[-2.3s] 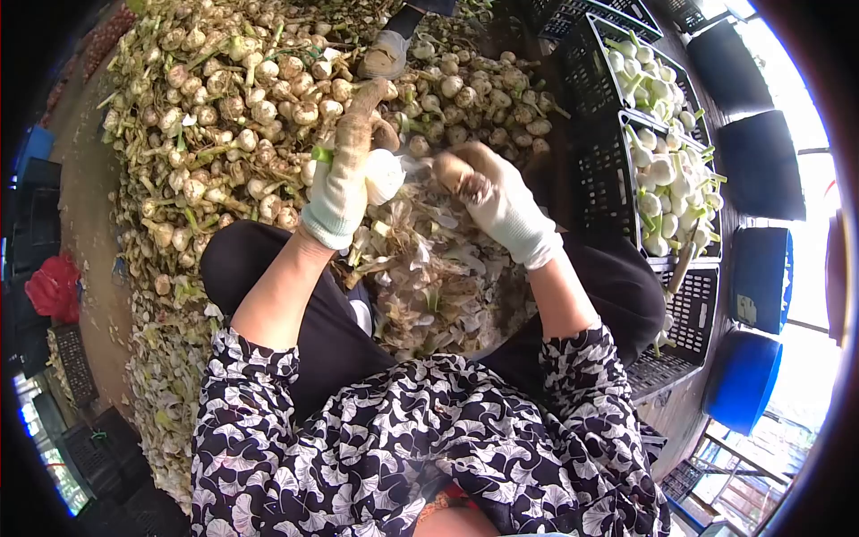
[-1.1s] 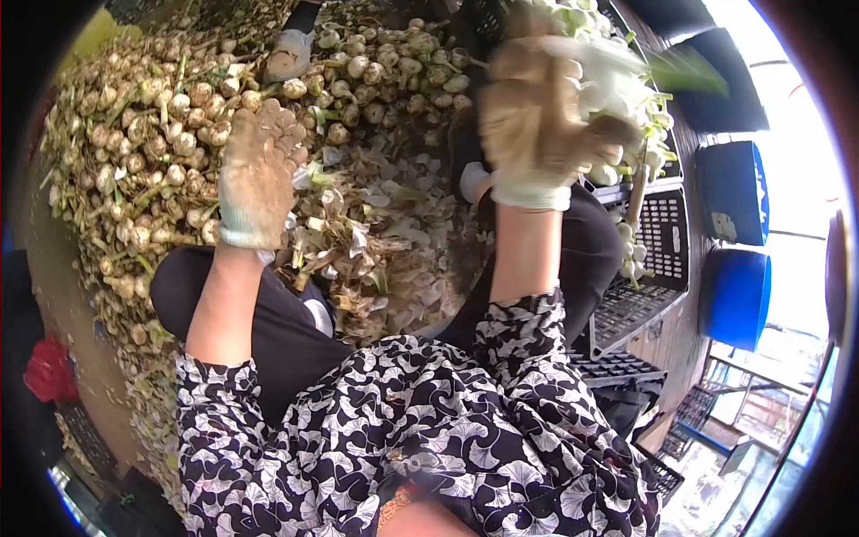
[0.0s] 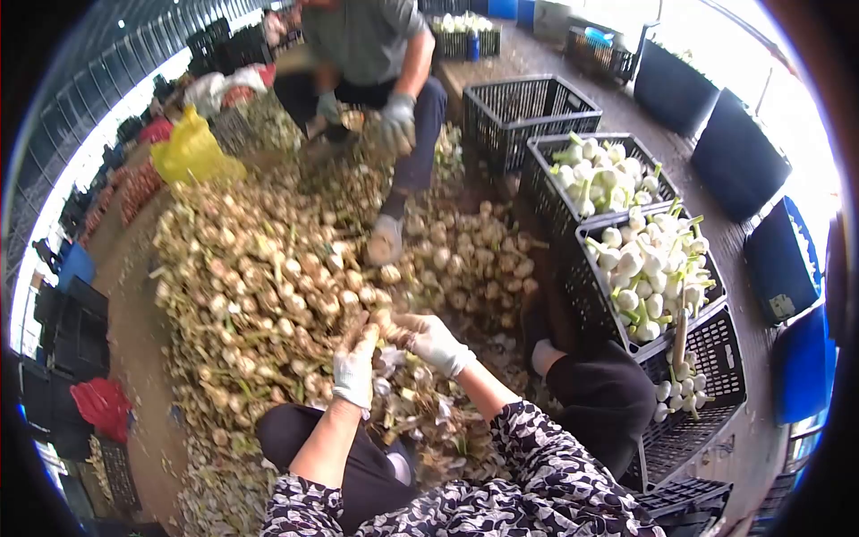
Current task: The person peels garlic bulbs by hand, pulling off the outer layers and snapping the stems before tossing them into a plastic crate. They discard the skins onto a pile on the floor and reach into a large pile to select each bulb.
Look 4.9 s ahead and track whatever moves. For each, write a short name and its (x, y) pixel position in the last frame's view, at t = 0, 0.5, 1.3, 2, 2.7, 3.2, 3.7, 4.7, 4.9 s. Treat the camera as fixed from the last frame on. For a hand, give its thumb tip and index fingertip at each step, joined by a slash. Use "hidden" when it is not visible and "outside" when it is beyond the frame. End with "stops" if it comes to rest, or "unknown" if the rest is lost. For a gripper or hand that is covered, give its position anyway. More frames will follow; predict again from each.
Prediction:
garlic bulb with thin stem: (378, 324) (373, 429) (461, 378) (452, 374) (441, 381) (435, 386) (426, 400) (445, 400) (439, 395)
left hand: (370, 329)/(371, 315) (381, 458)/(385, 422) (465, 395)/(448, 365) (451, 389)/(437, 362) (442, 386)/(433, 363) (432, 402)/(438, 372) (440, 419)/(416, 376) (454, 414)/(435, 384) (453, 411)/(434, 377)
right hand: (395, 335)/(389, 321) (436, 420)/(389, 408) (478, 356)/(474, 370) (475, 370)/(467, 365) (466, 385)/(459, 377) (473, 374)/(471, 371) (480, 386)/(462, 381) (463, 389)/(460, 380) (456, 397)/(455, 384)

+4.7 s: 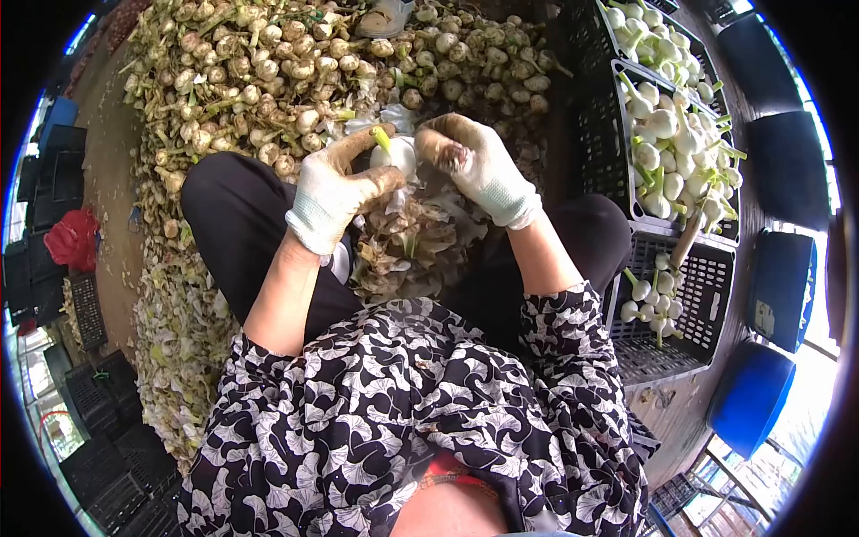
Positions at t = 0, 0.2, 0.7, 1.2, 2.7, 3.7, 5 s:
garlic bulb with thin stem: (393, 157) (386, 146) (357, 156) (360, 166) (345, 169) hidden hidden
left hand: (398, 177)/(387, 135) (397, 168)/(386, 122) (340, 140)/(362, 96) (343, 164)/(355, 112) (290, 128)/(346, 100) (416, 116)/(419, 116) (312, 86)/(354, 59)
right hand: (419, 144)/(419, 138) (407, 154)/(412, 142) (434, 112)/(428, 103) (372, 147)/(380, 159) (354, 195)/(352, 118) (499, 116)/(497, 115) (398, 94)/(404, 82)

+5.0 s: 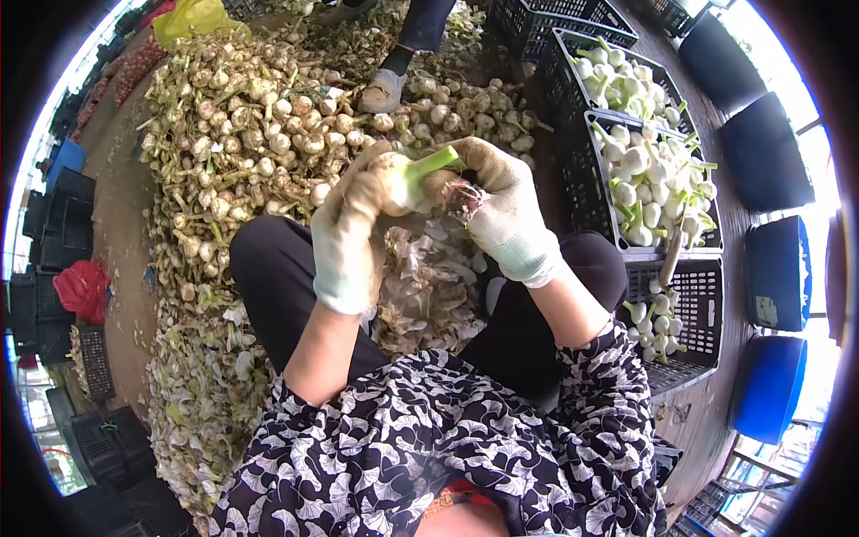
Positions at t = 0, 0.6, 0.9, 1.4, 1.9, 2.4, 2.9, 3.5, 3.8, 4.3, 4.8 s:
garlic bulb with thick green stem: (399, 183) (409, 176) (392, 181) (400, 210) (406, 207) (407, 207) (406, 210) (418, 201) (410, 204) (414, 225) (403, 202)
left hand: (365, 174)/(388, 149) (416, 189)/(405, 153) (400, 200)/(392, 158) (420, 237)/(398, 173) (426, 239)/(406, 178) (428, 241)/(409, 180) (424, 243)/(406, 182) (429, 237)/(413, 170) (425, 238)/(408, 171) (420, 261)/(409, 180) (431, 234)/(396, 173)
right hand: (428, 180)/(429, 169) (450, 197)/(434, 190) (482, 176)/(469, 149) (425, 204)/(427, 165) (427, 197)/(430, 187) (431, 202)/(430, 189) (434, 202)/(428, 187) (450, 177)/(438, 178) (498, 145)/(480, 144) (451, 176)/(451, 169) (426, 188)/(423, 191)

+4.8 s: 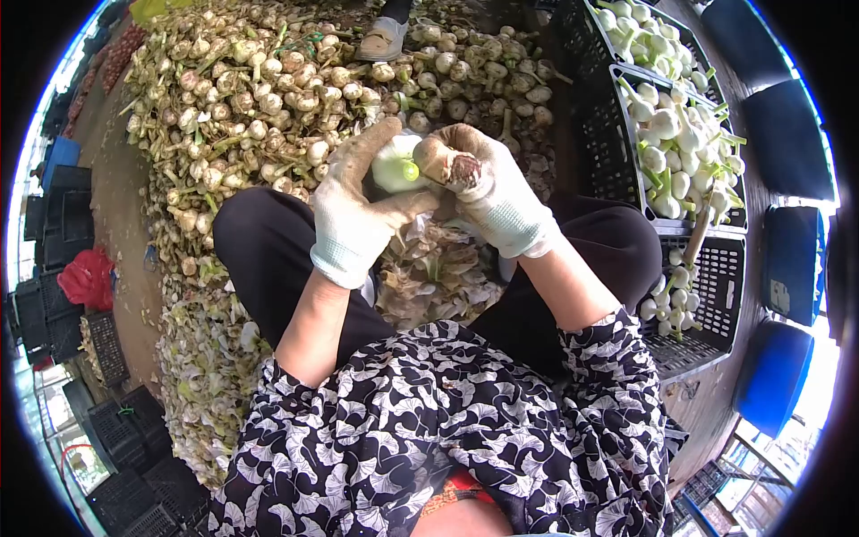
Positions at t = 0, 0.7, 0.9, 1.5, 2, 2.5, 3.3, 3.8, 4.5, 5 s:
garlic bulb with thick green stem: (400, 165) (406, 172) (402, 166) (442, 196) (402, 180) (395, 180) (402, 183) (397, 185) (413, 92) (448, 154)
left hand: (435, 202)/(392, 131) (418, 209)/(400, 130) (415, 204)/(394, 129) (453, 232)/(439, 151) (429, 208)/(402, 118) (361, 146)/(402, 128) (396, 150)/(394, 121) (362, 136)/(396, 112) (424, 117)/(436, 93) (403, 165)/(396, 132)
right hand: (427, 150)/(425, 151) (473, 124)/(467, 127) (451, 142)/(439, 149) (451, 115)/(422, 135) (472, 111)/(446, 127) (424, 154)/(422, 163) (430, 179)/(436, 167) (437, 146)/(427, 150) (472, 82)/(441, 79) (457, 111)/(432, 120)

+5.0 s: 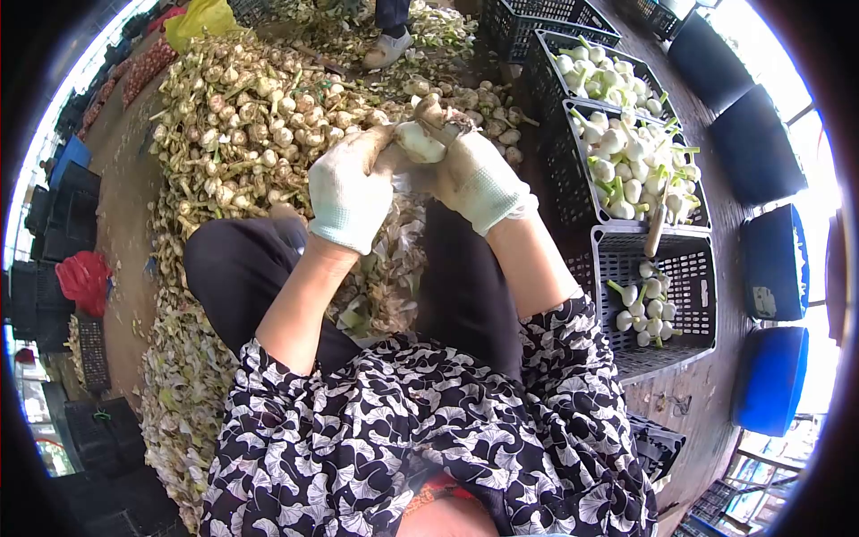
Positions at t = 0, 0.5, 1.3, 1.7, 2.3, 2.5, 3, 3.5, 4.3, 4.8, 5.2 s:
garlic bulb with thick green stem: (419, 141) (394, 140) hidden hidden hidden hidden hidden hidden hidden hidden hidden
large garlic bulb with long stem: (479, 169) (479, 169) (479, 169) (477, 184) (478, 191) (474, 178) (462, 148) (460, 152) (463, 154) (454, 147) (443, 164)
heap of loose garlic skins: (383, 275) (383, 275) (383, 275) (410, 272) (377, 343) (382, 331) (441, 209) stops
left hand: (389, 149)/(386, 127) (375, 146)/(374, 129) (403, 197)/(395, 188) (435, 217)/(423, 188) (362, 329)/(356, 315) (351, 311)/(342, 302) (466, 159)/(456, 146) (464, 176)/(449, 142) (450, 138)/(463, 152) (453, 143)/(454, 139) (451, 178)/(446, 155)
right hand: (424, 111)/(409, 118) (414, 105)/(395, 111) (510, 160)/(507, 161) (478, 180)/(486, 180) (487, 185)/(488, 190) (492, 176)/(489, 175) (489, 137)/(478, 139) (476, 142)/(472, 147) (484, 150)/(477, 145) (489, 163)/(486, 159) (458, 159)/(457, 154)

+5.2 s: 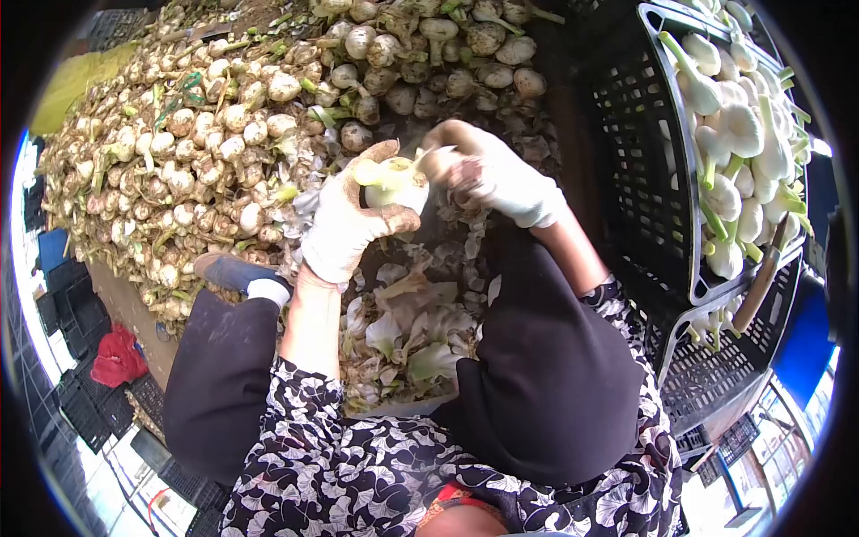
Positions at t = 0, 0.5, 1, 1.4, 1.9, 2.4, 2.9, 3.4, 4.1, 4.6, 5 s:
large garlic bulb with long stem: (397, 188) (400, 188) (381, 170) (358, 183) (419, 14) hidden hidden hidden hidden hidden hidden
small dirty garlic bulb: (468, 196) (468, 196) (468, 196) (468, 196) (473, 191) (452, 189) (422, 186) (415, 163) (413, 156) (435, 163) (413, 165)
left hand: (418, 223)/(399, 155) (422, 220)/(401, 153) (337, 142)/(360, 134) (308, 154)/(339, 141) outside (374, 124)/(394, 118) (391, 165)/(431, 174) (436, 190)/(400, 132) (436, 182)/(408, 133) (409, 164)/(417, 139) (414, 177)/(410, 139)
right hand: (423, 175)/(421, 143) (435, 160)/(438, 144) (449, 124)/(437, 123) (437, 163)/(435, 151) (478, 182)/(486, 153) (461, 204)/(452, 183) (445, 177)/(429, 120) (441, 140)/(437, 143) (450, 151)/(438, 141) (452, 169)/(442, 151) (452, 156)/(443, 144)

